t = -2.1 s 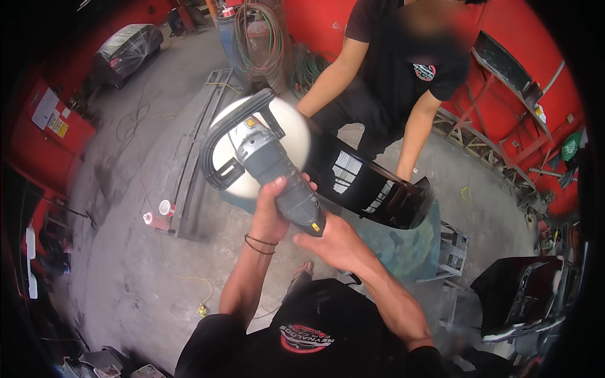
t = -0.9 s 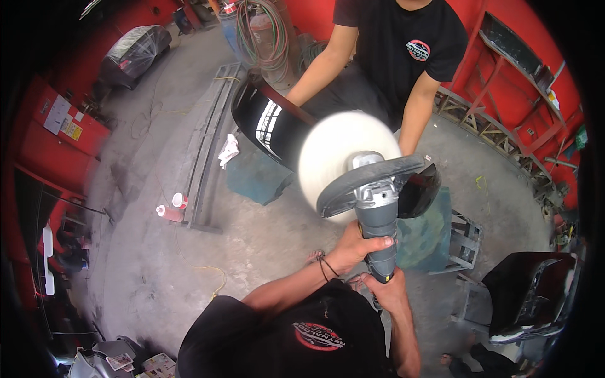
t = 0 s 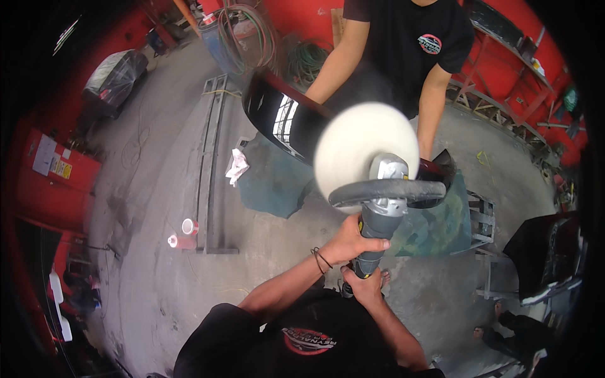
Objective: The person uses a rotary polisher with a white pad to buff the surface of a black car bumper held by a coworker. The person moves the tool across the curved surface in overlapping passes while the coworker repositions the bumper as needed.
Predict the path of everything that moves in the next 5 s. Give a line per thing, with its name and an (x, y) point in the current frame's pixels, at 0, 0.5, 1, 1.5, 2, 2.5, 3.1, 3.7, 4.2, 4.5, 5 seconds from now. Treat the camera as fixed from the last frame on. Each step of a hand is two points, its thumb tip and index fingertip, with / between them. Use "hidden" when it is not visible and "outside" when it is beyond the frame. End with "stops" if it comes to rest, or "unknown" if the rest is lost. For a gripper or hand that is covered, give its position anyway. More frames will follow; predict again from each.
rotary polisher with white pad: (380, 189) (278, 155) (304, 176) (409, 207) (402, 223) (349, 211) (277, 180) (251, 162) (314, 191) (374, 205) (359, 184)
left hand: (386, 245)/(383, 224) (285, 192)/(310, 181) (313, 207)/(342, 205) (425, 251)/(423, 245) (399, 276)/(399, 251) (335, 266)/(344, 242) (282, 233)/(297, 209) (263, 205)/(278, 182) (322, 249)/(332, 227) (369, 256)/(373, 240) (353, 241)/(358, 225)
right hand: (343, 268)/(348, 264) (291, 244)/(307, 234) (318, 282)/(340, 268) (388, 297)/(391, 295) (351, 288)/(357, 282) (306, 274)/(311, 267) (278, 253)/(286, 241) (272, 233)/(280, 218) (306, 266)/(312, 258) (330, 273)/(335, 268) (317, 262)/(321, 260)

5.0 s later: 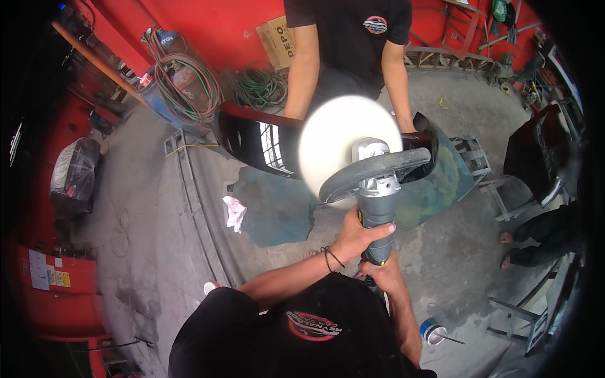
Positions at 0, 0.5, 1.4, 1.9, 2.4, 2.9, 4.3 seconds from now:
rotary polisher with white pad: (369, 176) (297, 149) (251, 170) (324, 180) (370, 192) (310, 206) (392, 212)
left hand: (391, 227)/(385, 212) (310, 199)/(323, 187) (262, 205)/(282, 188) (336, 232)/(350, 216) (384, 251)/(385, 235) (329, 257)/(340, 237) (415, 264)/(414, 252)
right hand: (362, 264)/(364, 260) (303, 245)/(311, 238) (280, 249)/(291, 239) (329, 275)/(340, 264) (350, 286)/(356, 284) (321, 294)/(336, 282) (385, 301)/(388, 296)

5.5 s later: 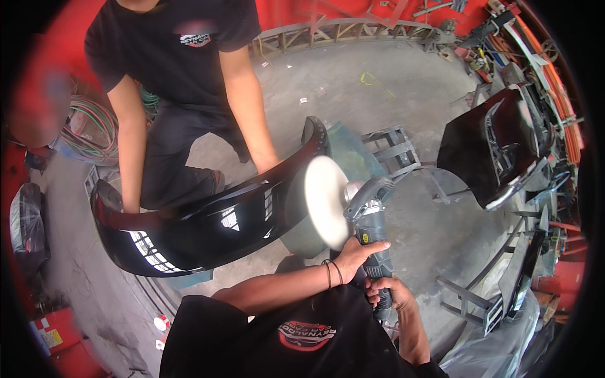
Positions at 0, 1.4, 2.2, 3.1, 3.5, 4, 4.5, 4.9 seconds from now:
rotary polisher with white pad: (357, 215) (362, 127) (353, 179) (304, 210) (276, 248) (325, 203) (339, 168) (340, 144)
left hand: (386, 245)/(384, 242) (382, 114)/(391, 117) (375, 188)/(371, 192) (335, 238)/(333, 229) (323, 281)/(312, 268) (345, 225)/(334, 222) (356, 175)/(350, 181) (355, 143)/(352, 156)
right hand: (375, 287)/(370, 286) (419, 140)/(420, 146) (381, 224)/(376, 227) (332, 278)/(329, 273) (300, 313)/(295, 306) (327, 269)/(321, 270) (362, 213)/(357, 215) (366, 171)/(366, 178)

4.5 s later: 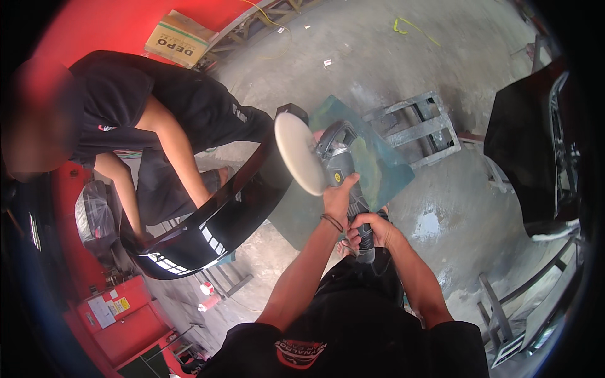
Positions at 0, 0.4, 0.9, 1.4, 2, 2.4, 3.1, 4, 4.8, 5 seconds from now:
rotary polisher with white pad: (331, 168) (335, 135) (336, 114) (321, 96) (385, 163) (365, 250) (231, 352) (194, 330) (250, 292) (280, 288)
left hand: (354, 175)/(351, 179) (357, 131)/(359, 143) (353, 99)/(372, 105) (329, 75)/(353, 76) (419, 223)/(410, 194) (352, 354)/(371, 331) (235, 352)/(239, 336) (203, 338)/(205, 319) (257, 323)/(267, 308) (281, 326)/(293, 309)
right hand: (354, 225)/(349, 227) (364, 172)/(364, 181) (391, 137)/(398, 141) (369, 101)/(379, 104) (409, 266)/(407, 254) (391, 327)/(388, 306) (324, 276)/(328, 263) (233, 349)/(234, 329) (270, 334)/(279, 328) (291, 332)/(297, 327)

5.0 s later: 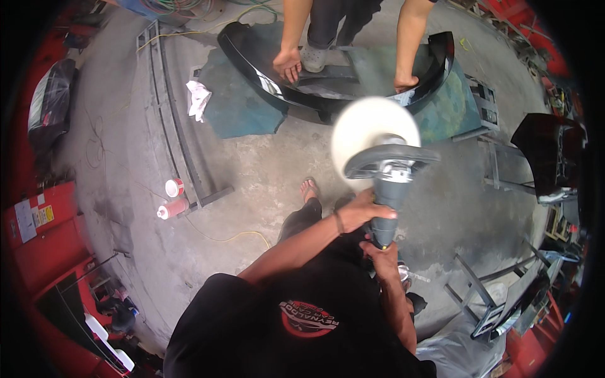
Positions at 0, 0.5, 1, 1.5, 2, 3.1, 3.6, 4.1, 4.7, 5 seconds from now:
rotary polisher with white pad: (386, 166) (413, 177) (382, 150) (301, 142) (360, 142) (317, 145) (340, 132) (394, 118) (397, 132) (414, 119)
left hand: (394, 216)/(398, 197) (427, 208)/(421, 201) (397, 180)/(391, 176) (329, 163)/(327, 162) (383, 169)/(379, 169) (346, 164)/(346, 161) (361, 155)/(358, 152) (412, 146)/(404, 143) (419, 156)/(411, 155) (437, 145)/(428, 145)
right hand: (362, 243)/(366, 239) (395, 232)/(399, 234) (369, 208)/(374, 208) (321, 203)/(332, 197) (363, 204)/(370, 200) (345, 205)/(350, 195) (352, 194)/(358, 184) (390, 182)/(393, 176) (397, 192)/(400, 189) (413, 180)/(415, 182)

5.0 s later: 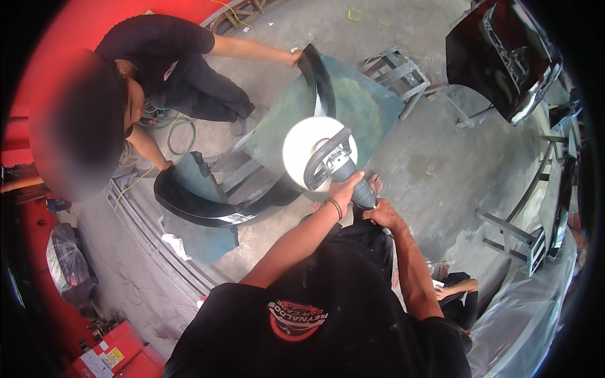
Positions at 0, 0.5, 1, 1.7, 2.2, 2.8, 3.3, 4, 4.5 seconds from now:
rotary polisher with white pad: (331, 163) (350, 129) (350, 90) (351, 86) (346, 76) (344, 83) (348, 76) (333, 61) (356, 98)
left hand: (363, 173)/(359, 173) (384, 140)/(378, 138) (381, 87)/(374, 92) (379, 80)/(371, 84) (369, 71)/(362, 77) (372, 78)/(363, 82) (374, 70)/(363, 74) (359, 55)/(351, 61) (386, 90)/(376, 95)
right hand: (363, 216)/(368, 213) (388, 178)/(391, 177) (399, 126)/(400, 126) (397, 100)/(401, 116) (390, 86)/(392, 109) (394, 92)/(395, 114) (394, 87)/(396, 108) (380, 69)/(384, 92) (408, 104)/(410, 123)

